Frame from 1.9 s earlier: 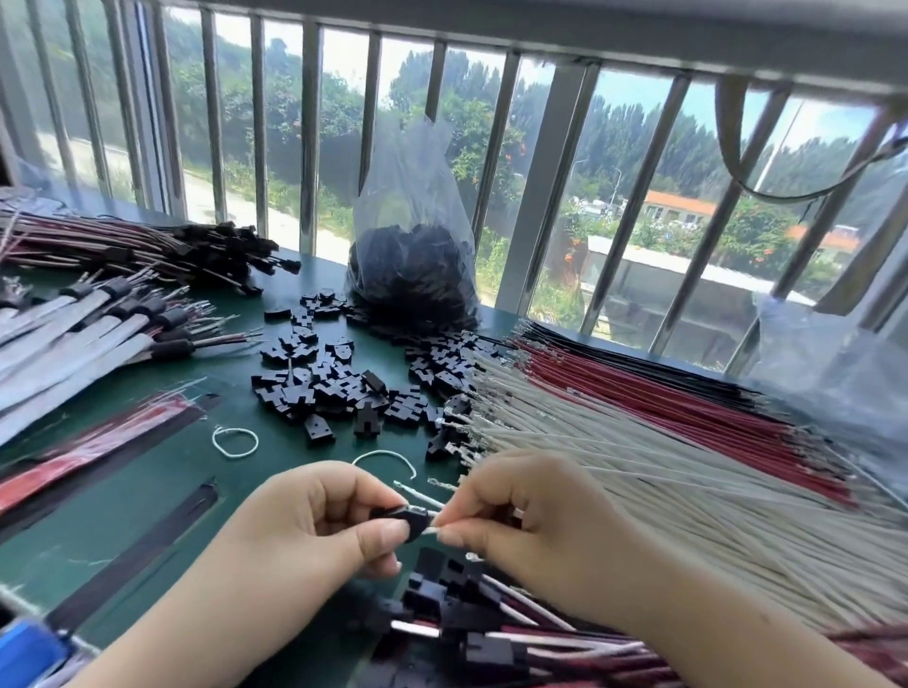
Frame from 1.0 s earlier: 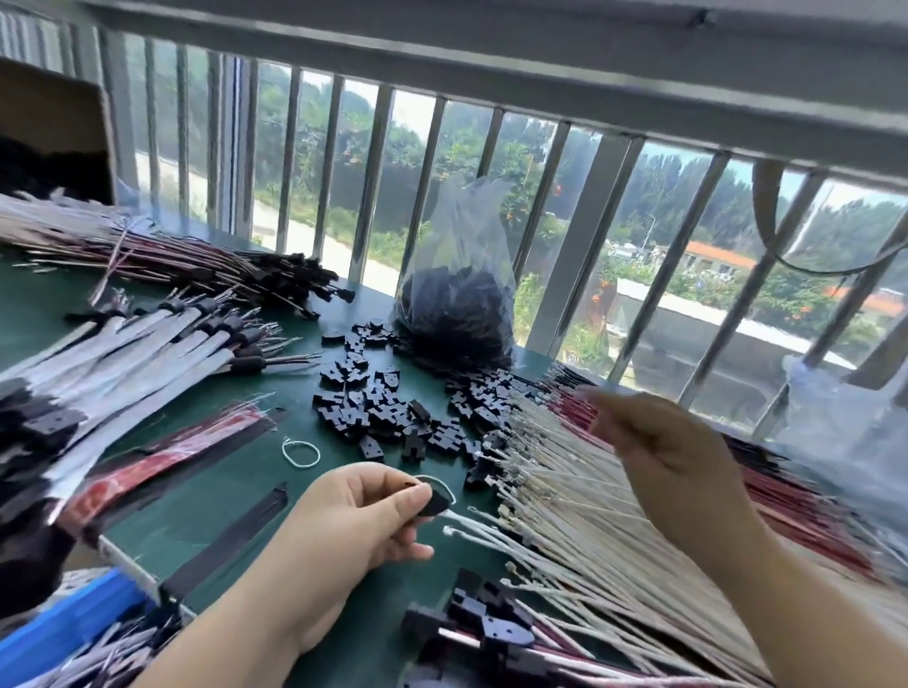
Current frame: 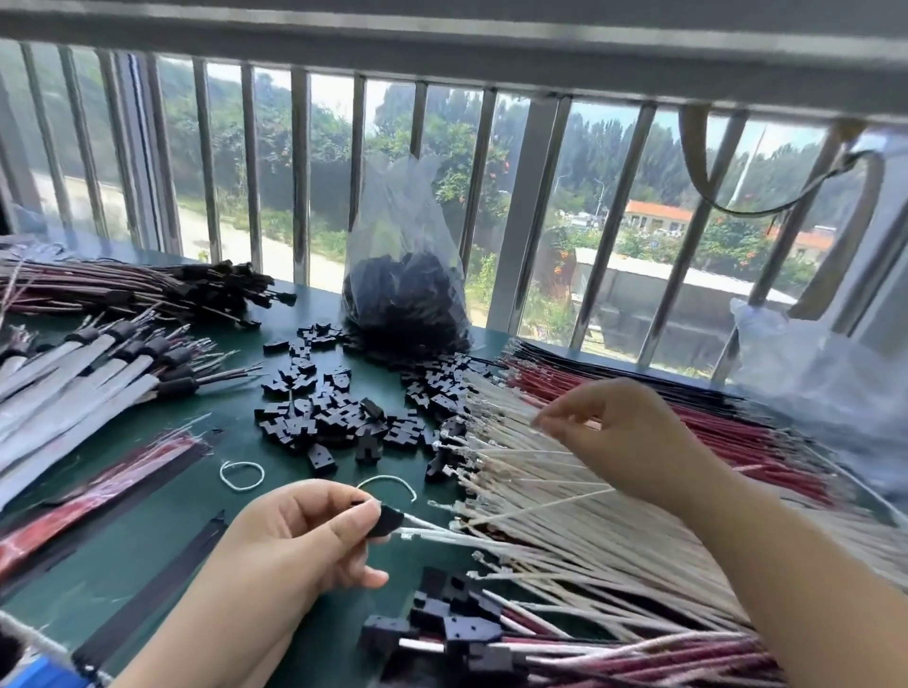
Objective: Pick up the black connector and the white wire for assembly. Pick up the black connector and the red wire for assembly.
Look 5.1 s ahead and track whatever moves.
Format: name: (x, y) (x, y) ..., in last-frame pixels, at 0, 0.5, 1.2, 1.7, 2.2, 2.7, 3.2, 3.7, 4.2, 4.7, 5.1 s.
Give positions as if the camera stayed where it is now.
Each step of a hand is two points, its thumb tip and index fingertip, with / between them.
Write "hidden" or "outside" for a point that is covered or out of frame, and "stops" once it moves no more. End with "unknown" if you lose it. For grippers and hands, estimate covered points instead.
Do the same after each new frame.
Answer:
black connector: (384, 519) (387, 516) (383, 510) (387, 524) (390, 526) (398, 534) (396, 535) hidden hidden hidden hidden
white wire: (546, 563) (543, 556) (533, 566) (425, 539) (428, 540) (422, 549) (418, 549) hidden hidden hidden hidden
red wire: hidden (585, 410) (556, 405) (615, 520) (602, 508) (595, 507) (593, 519) hidden hidden hidden hidden
left hand: (381, 524)/(395, 525) (385, 525)/(395, 521) (375, 501)/(384, 508) (385, 523)/(395, 531) (402, 540)/(399, 538) (395, 546)/(405, 547) (397, 539)/(403, 531) unknown
right hand: (525, 427)/(518, 436) (581, 404)/(578, 410) (553, 409)/(538, 422) (427, 539)/(408, 518) (430, 529)/(425, 523) (431, 534)/(419, 536) (421, 538)/(420, 544) unknown

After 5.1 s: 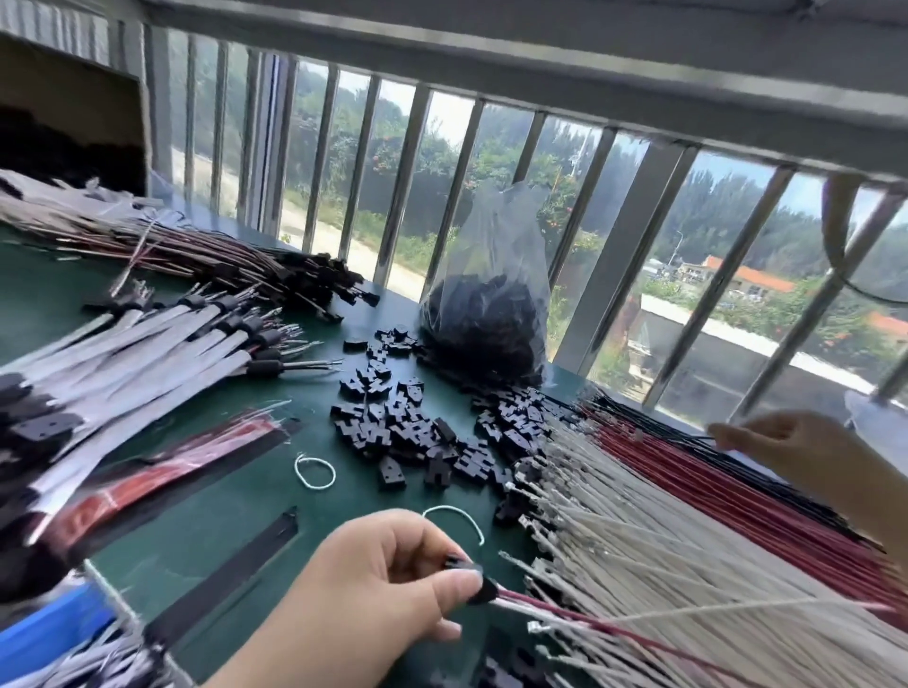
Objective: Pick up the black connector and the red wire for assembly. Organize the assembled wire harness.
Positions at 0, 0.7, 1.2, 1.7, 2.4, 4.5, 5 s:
black connector: hidden (481, 605) (496, 630) (496, 636) (497, 629) hidden hidden
white wire: hidden (569, 641) (537, 660) (537, 665) hidden hidden hidden
white wire: (695, 610) (695, 610) (695, 610) (695, 610) (695, 610) (669, 546) (717, 578)
red wire: hidden (647, 654) (550, 655) (541, 659) outside hidden hidden
black wire: hidden (615, 589) (628, 657) (632, 657) outside hidden hidden
bundle of assembled wire harnesses: (518, 671) (518, 671) (518, 671) (518, 671) (518, 671) outside outside

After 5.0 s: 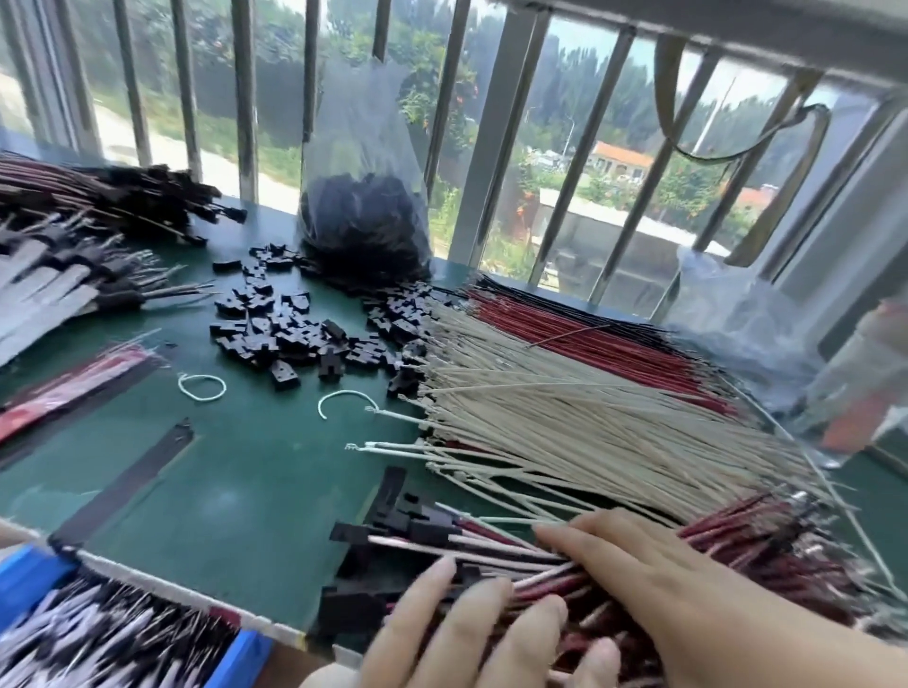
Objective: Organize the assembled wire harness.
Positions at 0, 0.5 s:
bundle of assembled wire harnesses: (596, 596) (606, 660)
left hand: (671, 684)/(659, 661) (439, 525)/(440, 531)
right hand: (578, 665)/(518, 559) outside/(544, 618)

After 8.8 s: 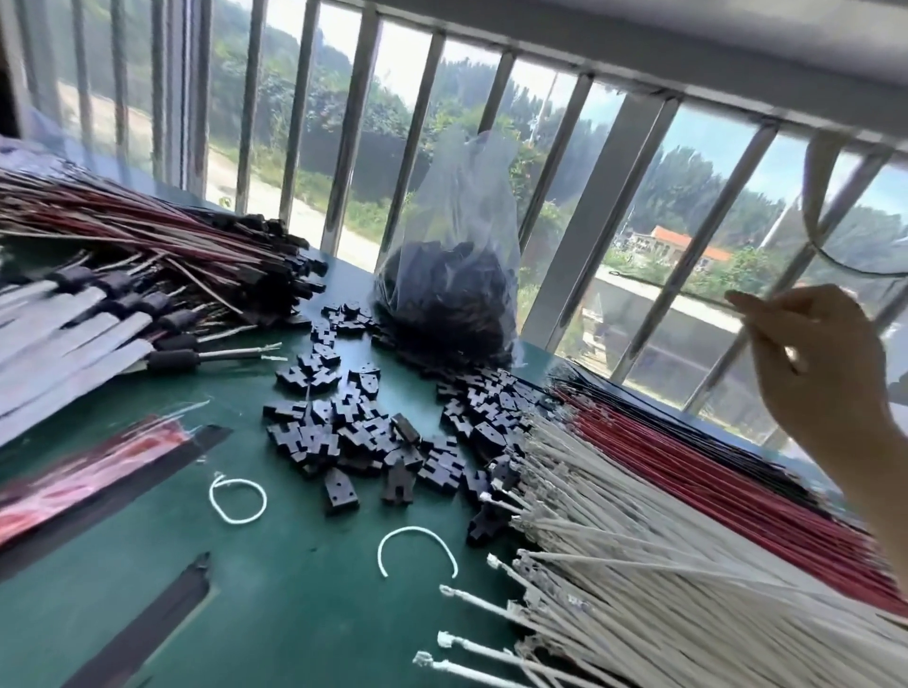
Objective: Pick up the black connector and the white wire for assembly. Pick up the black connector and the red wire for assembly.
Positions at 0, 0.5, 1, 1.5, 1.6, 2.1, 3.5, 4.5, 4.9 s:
white wire: (738, 305) (718, 452) (715, 580) outside outside outside outside outside outside
black connector: hidden hidden hidden (461, 483) (465, 484) (463, 474) outside (568, 650) (622, 573)
right hand: (752, 321)/(742, 310) (716, 474)/(690, 430) (704, 573)/(677, 566) outside outside outside outside outside outside

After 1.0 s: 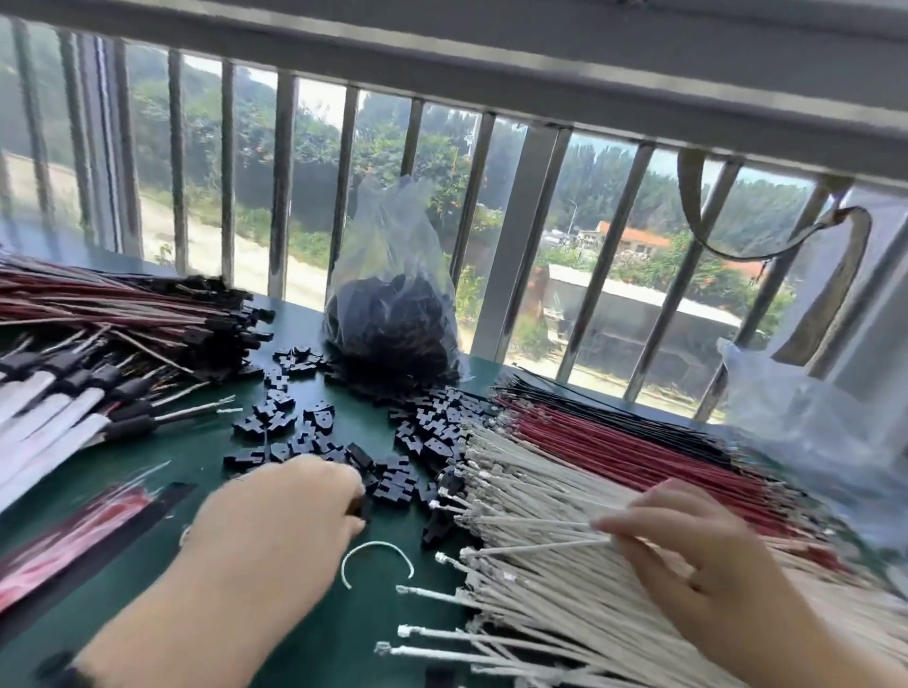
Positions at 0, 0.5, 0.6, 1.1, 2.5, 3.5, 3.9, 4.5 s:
white wire: (613, 539) (569, 675) (569, 674) (580, 668) (672, 656) (665, 669) (673, 668) (692, 646)
black connector: hidden (410, 497) (413, 498) (401, 489) (515, 651) (479, 612) (524, 545) (559, 605)
left hand: (380, 498)/(379, 491) (424, 495)/(429, 463) (426, 492)/(427, 483) (403, 502)/(409, 486) (570, 681)/(528, 615) (555, 645)/(510, 614) (536, 583)/(539, 521) (574, 612)/(579, 599)
right hand: (607, 536)/(582, 534) outside outside (577, 668)/(572, 668) (628, 642)/(611, 628) (626, 659)/(605, 649) (631, 652)/(610, 645) (648, 630)/(630, 625)

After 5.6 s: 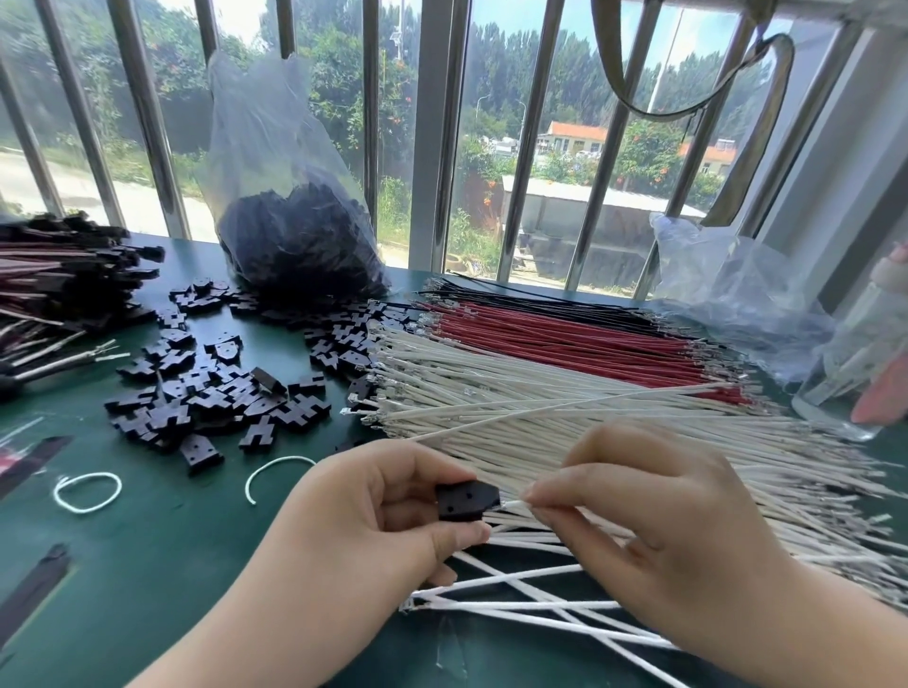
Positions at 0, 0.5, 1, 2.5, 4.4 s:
white wire: (589, 511) (617, 508) (618, 507) (536, 599) hidden
black connector: (467, 499) (471, 514) (471, 518) (440, 545) hidden
left hand: (489, 551)/(498, 484) (512, 585)/(492, 522) (479, 558)/(499, 510) (453, 556)/(460, 533) unknown
right hand: (533, 491)/(527, 496) (515, 512)/(517, 526) (515, 520)/(524, 531) (670, 426)/(653, 436) unknown

